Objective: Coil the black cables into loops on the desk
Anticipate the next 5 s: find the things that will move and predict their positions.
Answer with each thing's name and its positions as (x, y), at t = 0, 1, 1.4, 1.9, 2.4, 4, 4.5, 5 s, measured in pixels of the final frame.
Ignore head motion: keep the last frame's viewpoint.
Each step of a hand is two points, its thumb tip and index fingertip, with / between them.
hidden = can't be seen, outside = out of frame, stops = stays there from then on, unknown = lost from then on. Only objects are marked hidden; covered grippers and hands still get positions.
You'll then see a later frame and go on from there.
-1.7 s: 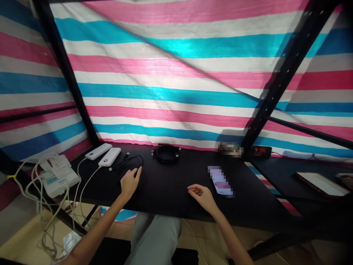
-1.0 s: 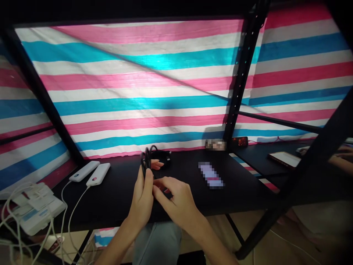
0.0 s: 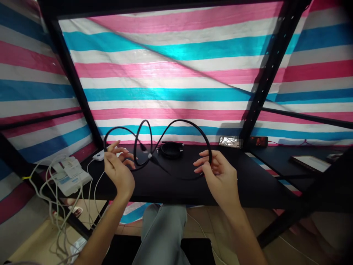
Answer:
black cable: (157, 147) (172, 162) (166, 164) (174, 144) (179, 145) (172, 141) (171, 137) (192, 145)
left hand: (107, 150)/(120, 142) (117, 159)/(134, 163) (99, 158)/(124, 160) (113, 139)/(133, 143) unknown
right hand: (204, 161)/(201, 155) (215, 151)/(218, 141) (205, 158)/(210, 146) (211, 154)/(210, 150) (229, 144)/(224, 139) (199, 149)/(194, 150) (199, 152)/(193, 152) (204, 143)/(198, 146)

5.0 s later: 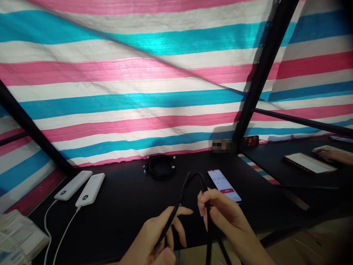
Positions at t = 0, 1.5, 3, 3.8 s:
black cable: (190, 202) (180, 206) (170, 188) (163, 206)
right hand: (209, 202)/(199, 201) (188, 194)/(197, 217) (180, 190)/(194, 209) (170, 224)/(179, 251)

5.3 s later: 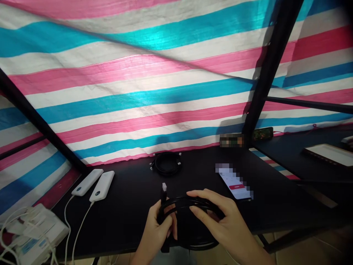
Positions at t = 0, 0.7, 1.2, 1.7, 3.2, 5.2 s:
black cable: (190, 217) (189, 215) (191, 220) (195, 223) (188, 210) (170, 158)
left hand: (173, 211)/(168, 199) (169, 206)/(169, 190) (174, 207)/(176, 215) (168, 206)/(177, 226) (178, 208)/(175, 208) (159, 164)/(158, 156)
right hand: (193, 207)/(187, 197) (197, 199)/(192, 191) (201, 202)/(199, 196) (204, 201)/(200, 193) (197, 208)/(206, 239) (182, 158)/(183, 153)

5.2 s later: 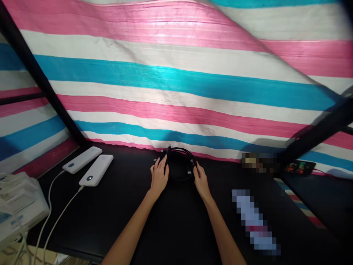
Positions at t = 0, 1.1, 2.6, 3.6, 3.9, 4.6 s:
left hand: (166, 166)/(166, 156) (184, 179)/(188, 176) (184, 179)/(187, 178) (169, 168)/(169, 163) (171, 169)/(173, 167) (182, 182)/(183, 181)
right hand: (195, 167)/(196, 160) (189, 171)/(187, 166) (187, 170)/(188, 168) (193, 169)/(192, 166) (198, 168)/(195, 166) (186, 174)/(188, 173)

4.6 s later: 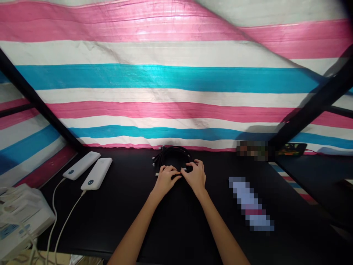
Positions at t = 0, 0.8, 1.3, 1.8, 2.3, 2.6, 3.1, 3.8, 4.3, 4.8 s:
left hand: (181, 176)/(182, 175) (178, 171)/(177, 169) (159, 161)/(159, 161) (154, 162)/(155, 162) (151, 162)/(149, 164) (154, 161)/(152, 164) (149, 158)/(149, 158) (155, 158)/(155, 159) (161, 161)/(159, 164) (158, 163)/(159, 161)
right hand: (184, 168)/(186, 166) (185, 166)/(190, 159) (195, 160)/(196, 154) (200, 161)/(197, 159) (201, 161)/(200, 163) (202, 161)/(203, 159) (200, 161)/(202, 160) (197, 160)/(201, 157) (194, 161)/(199, 157) (195, 163)/(199, 158)

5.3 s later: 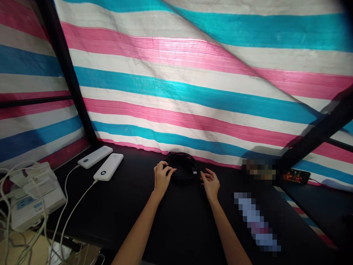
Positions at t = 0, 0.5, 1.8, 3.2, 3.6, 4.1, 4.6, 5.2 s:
black cable: (183, 167) (183, 167) (175, 169) (142, 157) (137, 155) (140, 140) (190, 181) (187, 178)
coiled black cable bundle: (182, 171) (182, 171) (175, 172) (141, 162) stops
left hand: (173, 168)/(172, 169) (162, 164)/(163, 166) (186, 186)/(178, 182) (150, 162)/(148, 162) (133, 158)/(133, 156) (130, 148)/(129, 148) (193, 198)/(191, 198) (178, 171)/(175, 171)
right hand: (201, 171)/(205, 169) (201, 166)/(198, 167) (204, 172)/(199, 173) (198, 176)/(195, 177) (198, 177)/(195, 177) (197, 175)/(194, 177) (204, 170)/(194, 171) (203, 168)/(200, 163)

